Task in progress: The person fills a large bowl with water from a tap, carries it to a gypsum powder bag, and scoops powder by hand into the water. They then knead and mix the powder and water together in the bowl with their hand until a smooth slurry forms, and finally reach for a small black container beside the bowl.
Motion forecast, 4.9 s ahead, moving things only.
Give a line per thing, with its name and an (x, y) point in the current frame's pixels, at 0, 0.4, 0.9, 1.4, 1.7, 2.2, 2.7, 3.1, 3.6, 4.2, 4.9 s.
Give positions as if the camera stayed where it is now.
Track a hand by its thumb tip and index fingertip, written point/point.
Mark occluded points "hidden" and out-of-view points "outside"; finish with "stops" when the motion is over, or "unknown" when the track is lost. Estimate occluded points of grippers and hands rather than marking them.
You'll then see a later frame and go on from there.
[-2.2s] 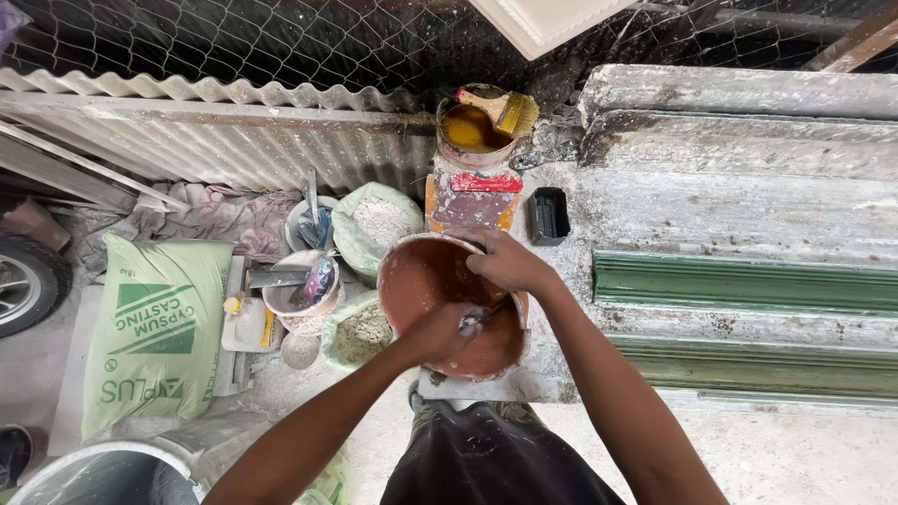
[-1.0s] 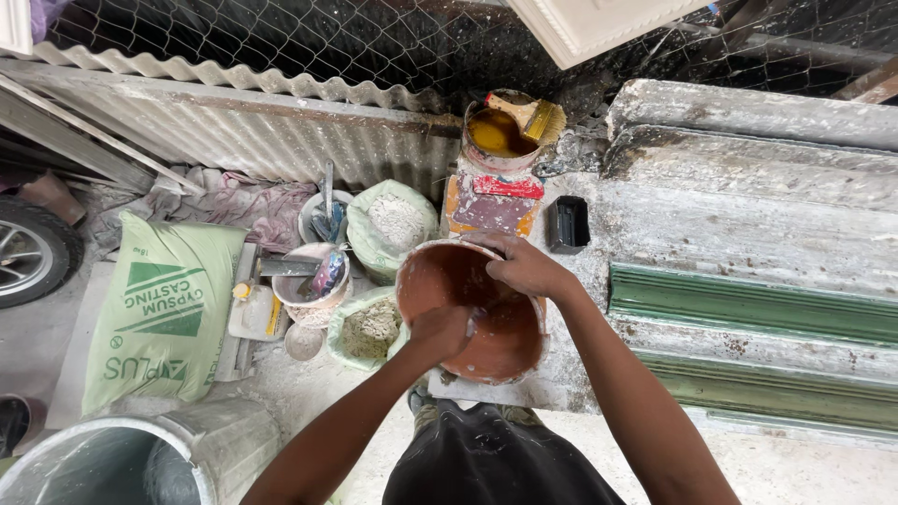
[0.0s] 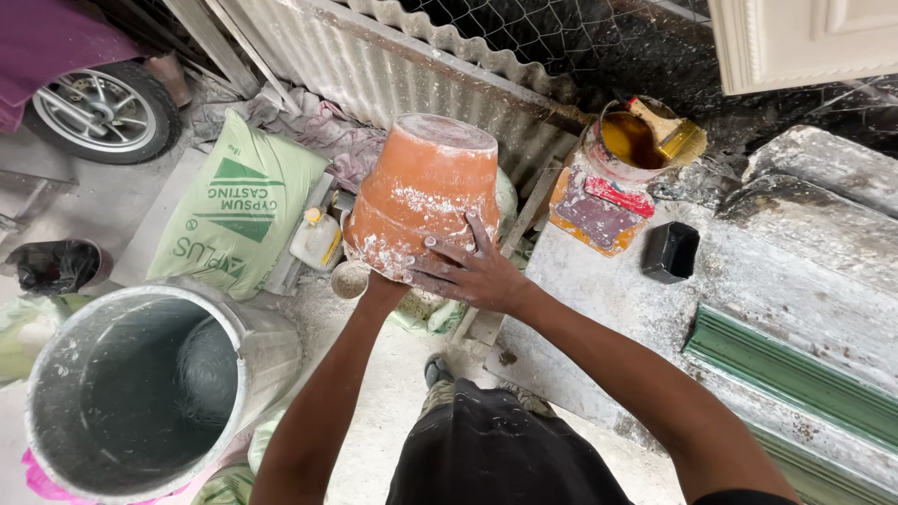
large orange plastic bowl: (425, 199) (414, 213) (516, 233) (580, 316) (550, 337) (555, 332) (560, 325) (546, 327) (555, 313) (551, 304) (550, 305)
dark-handled putty scraper: hidden hidden (411, 296) (605, 201) (622, 209) stops
wide wooden-handled paintbrush: (664, 129) (664, 129) (664, 129) (664, 129) (664, 129) (655, 132) (649, 138) (630, 114) (607, 169) (577, 267) (548, 358)
left hand: (419, 252)/(415, 239) (421, 255)/(417, 243) (417, 309)/(411, 302) (571, 213)/(580, 193) (598, 218)/(602, 200) (652, 128)/(628, 135) (622, 156)/(623, 136) (618, 126)/(607, 118) (581, 166)/(580, 154) (568, 314)/(568, 300) (550, 356)/(550, 339)
right hand: (441, 291)/(410, 276) (430, 301)/(405, 295) (571, 274)/(572, 229) (655, 342)/(661, 296) (620, 346)/(620, 307) (611, 345)/(599, 310) (619, 342)/(603, 312) (609, 341)/(598, 346) (619, 357)/(615, 343) (578, 389)/(617, 342) (566, 380)/(614, 345)

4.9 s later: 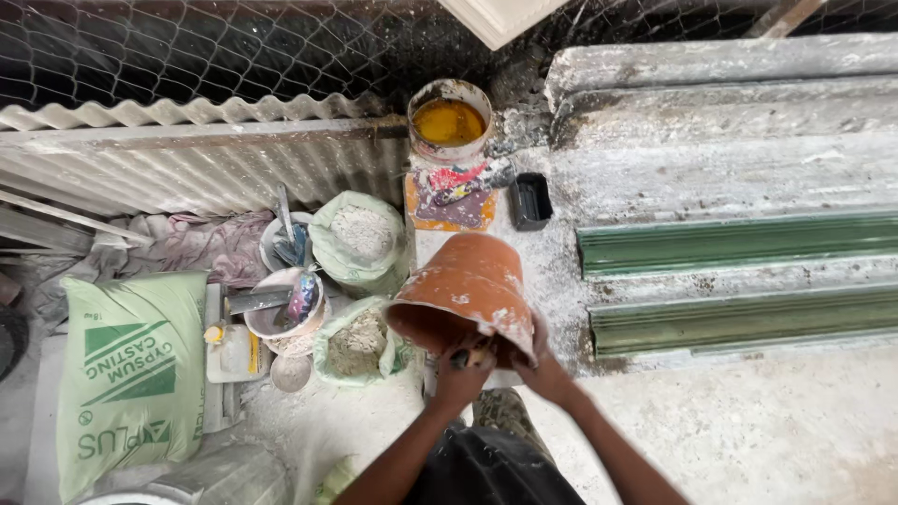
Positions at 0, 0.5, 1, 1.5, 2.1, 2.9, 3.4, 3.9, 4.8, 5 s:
wide wooden-handled paintbrush: (474, 353) (470, 315) (488, 357) (481, 311) (460, 329) (485, 347) (482, 317) (486, 328) (484, 282) (498, 288)
left hand: (485, 344)/(478, 328) (500, 311)/(483, 282) (504, 357)/(502, 334) (507, 313)/(496, 301) (475, 332)/(464, 322) (494, 347)/(493, 326) (513, 316)/(496, 299) (514, 339)/(513, 332) (491, 294)/(490, 278) (489, 274)/(489, 276)
right hand: (511, 355)/(532, 302) (511, 350)/(538, 301) (515, 363)/(533, 309) (518, 364)/(529, 312) (522, 345)/(549, 288) (510, 358)/(512, 318) (512, 355)/(529, 313) (519, 339)/(524, 322) (505, 253)/(495, 233) (490, 255)/(481, 235)

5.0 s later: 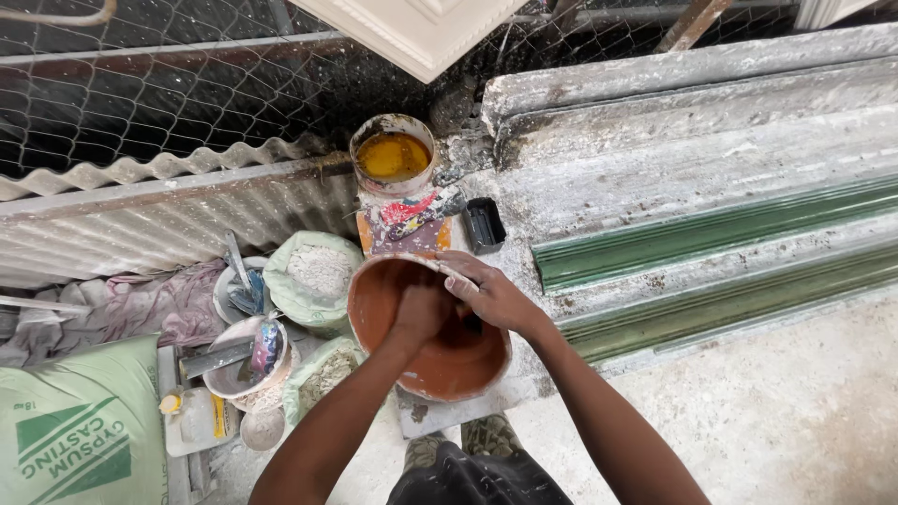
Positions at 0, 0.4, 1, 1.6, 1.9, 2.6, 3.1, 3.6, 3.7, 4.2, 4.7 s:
large orange plastic bowl: (429, 327) (433, 329) (431, 311) (502, 342) (554, 371) outside outside outside outside outside outside
wide wooden-handled paintbrush: (464, 314) (430, 326) (451, 292) (409, 148) (399, 148) hidden hidden hidden hidden hidden hidden
left hand: (454, 302)/(454, 304) (454, 303)/(447, 305) (474, 304)/(476, 294) (418, 136)/(422, 133) (409, 161)/(380, 153) (846, 379)/(829, 385) outside outside outside outside outside
right hand: (451, 288)/(439, 268) (445, 286)/(430, 266) (461, 263)/(453, 249) (554, 377)/(546, 370) (593, 427)/(597, 411) outside outside outside outside outside outside

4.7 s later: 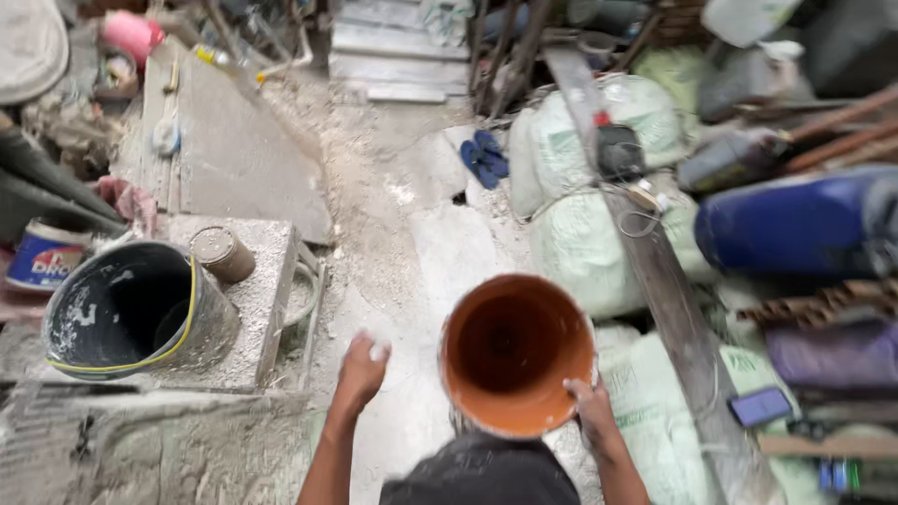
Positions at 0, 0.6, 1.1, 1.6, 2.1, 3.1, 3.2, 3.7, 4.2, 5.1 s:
large orange plastic bowl: (518, 356) (426, 58) outside outside outside (339, 121) stops
pink plastic water dipper: (132, 35) (132, 35) (132, 35) (132, 35) (132, 35) (132, 35) (132, 35) (132, 35) (132, 35) (281, 87)
left hand: (395, 341)/(369, 325) (383, 86)/(380, 97) (318, 19)/(318, 32) (333, 6)/(339, 29) (393, 23)/(400, 27) (369, 134)/(373, 135) (366, 141)/(370, 141) (358, 109)/(361, 114) (146, 53)/(116, 39) (299, 79)/(308, 86)
right hand: (568, 385)/(572, 365) (481, 84)/(481, 81) outside outside unknown

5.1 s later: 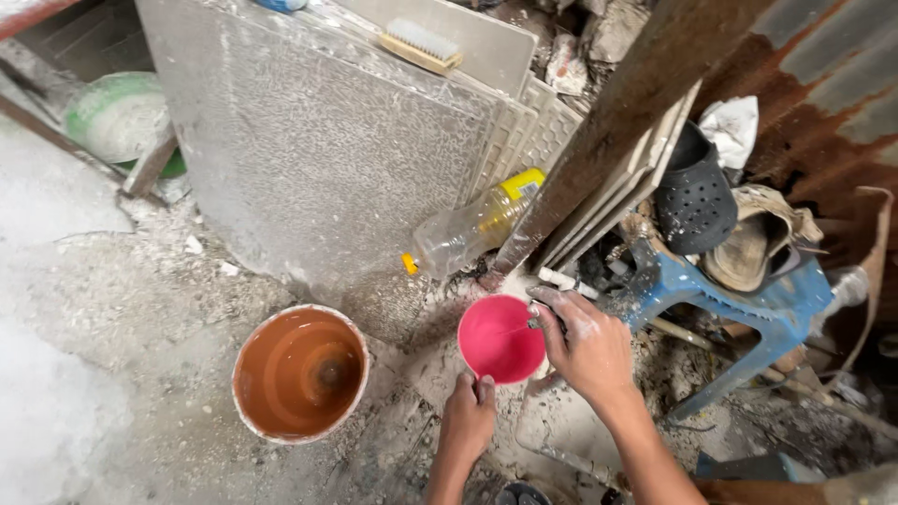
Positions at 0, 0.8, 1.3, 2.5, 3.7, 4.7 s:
right hand: (536, 309)/(536, 293) (539, 312)/(539, 298) (541, 311)/(540, 297) (572, 317)/(549, 300) stops

